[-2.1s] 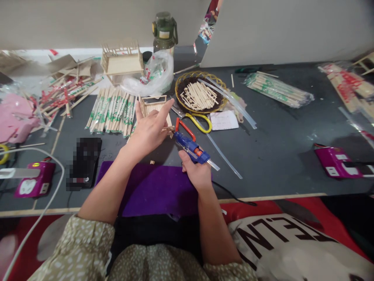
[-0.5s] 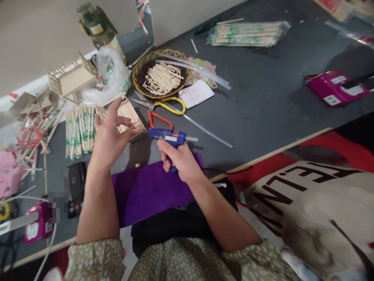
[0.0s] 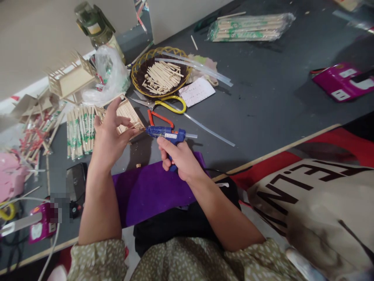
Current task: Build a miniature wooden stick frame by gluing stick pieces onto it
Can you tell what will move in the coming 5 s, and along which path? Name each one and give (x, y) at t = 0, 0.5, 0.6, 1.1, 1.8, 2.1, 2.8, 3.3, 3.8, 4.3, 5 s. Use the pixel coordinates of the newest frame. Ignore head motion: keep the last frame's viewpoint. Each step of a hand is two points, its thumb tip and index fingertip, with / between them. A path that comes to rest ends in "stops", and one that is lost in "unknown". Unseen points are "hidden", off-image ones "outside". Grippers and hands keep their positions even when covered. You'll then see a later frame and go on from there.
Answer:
blue hot glue gun: (168, 136) (168, 134) (168, 134) (168, 135) (169, 135) (171, 134) (171, 134) (175, 129) (169, 133) stops
right hand: (155, 135)/(161, 149) (154, 134)/(161, 149) (155, 133)/(162, 148) (158, 132)/(162, 148) (160, 134)/(162, 149) (162, 134)/(161, 147) (162, 135)/(161, 148) (170, 131)/(167, 141) (162, 137)/(162, 144) stops

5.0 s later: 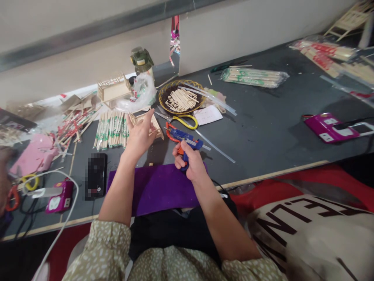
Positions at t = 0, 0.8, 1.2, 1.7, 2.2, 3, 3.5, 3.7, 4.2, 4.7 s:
blue hot glue gun: (186, 140) (187, 141) (184, 144) (179, 143) (179, 144) (180, 145) (180, 145) (180, 143) (183, 141) (187, 140)
left hand: (153, 131)/(154, 110) (142, 133)/(138, 109) (147, 134)/(143, 122) (153, 136)/(150, 114) (154, 135)/(152, 114) (135, 132)/(133, 114) (128, 125)/(130, 121) (126, 125)/(129, 126) (154, 134)/(149, 137) (153, 134)/(151, 132)
right hand: (182, 140)/(177, 148) (181, 141)/(177, 149) (174, 146)/(174, 155) (166, 148)/(173, 152) (166, 150)/(175, 153) (167, 149)/(174, 153) (168, 149)/(172, 155) (169, 147)/(170, 156) (173, 144)/(174, 151) (178, 143)/(178, 149)

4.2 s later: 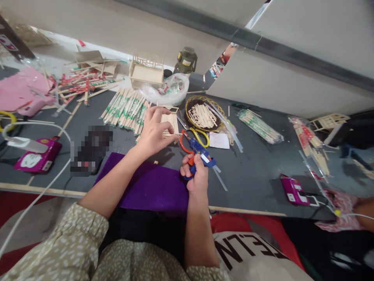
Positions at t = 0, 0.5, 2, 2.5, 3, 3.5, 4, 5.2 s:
blue hot glue gun: (201, 154) (206, 155) hidden (218, 149) stops
tiny wooden stick piece: (155, 162) (155, 162) (155, 162) (155, 162) (155, 162) (155, 162) (171, 150) (166, 142)
left hand: (176, 135)/(170, 135) (175, 134)/(175, 132) (143, 120)/(145, 119) (139, 124)/(140, 123) (139, 123)/(141, 123) (134, 120)/(138, 123) (160, 138)/(160, 134) (166, 141)/(167, 140)

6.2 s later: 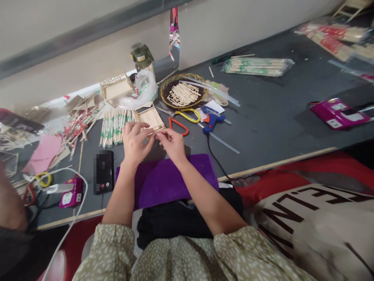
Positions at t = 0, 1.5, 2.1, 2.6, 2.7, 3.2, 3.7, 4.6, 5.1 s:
left hand: (155, 133)/(155, 132) (152, 134)/(153, 134) (152, 132)/(154, 133) (152, 131)/(155, 122) (152, 131)/(155, 121) stops

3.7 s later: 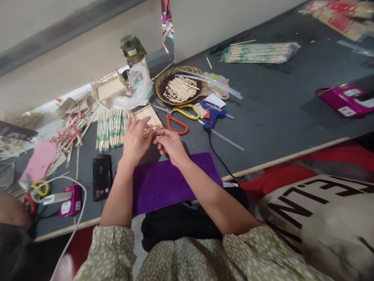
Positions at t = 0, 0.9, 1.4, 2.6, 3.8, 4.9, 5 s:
blue hot glue gun: (214, 113) (214, 113) (214, 113) (214, 113) (187, 129) (178, 135) (177, 136)
left hand: (151, 131)/(152, 119) (151, 131)/(151, 118) (150, 130)/(151, 118) (149, 134)/(149, 114) (138, 125)/(138, 110) (145, 131)/(147, 132) (147, 131)/(147, 130)
right hand: (155, 138)/(155, 134) (155, 139)/(155, 135) (156, 139)/(155, 135) (214, 116)/(225, 111) (179, 135)/(182, 136) (172, 144)/(173, 144) (172, 145)/(172, 146)

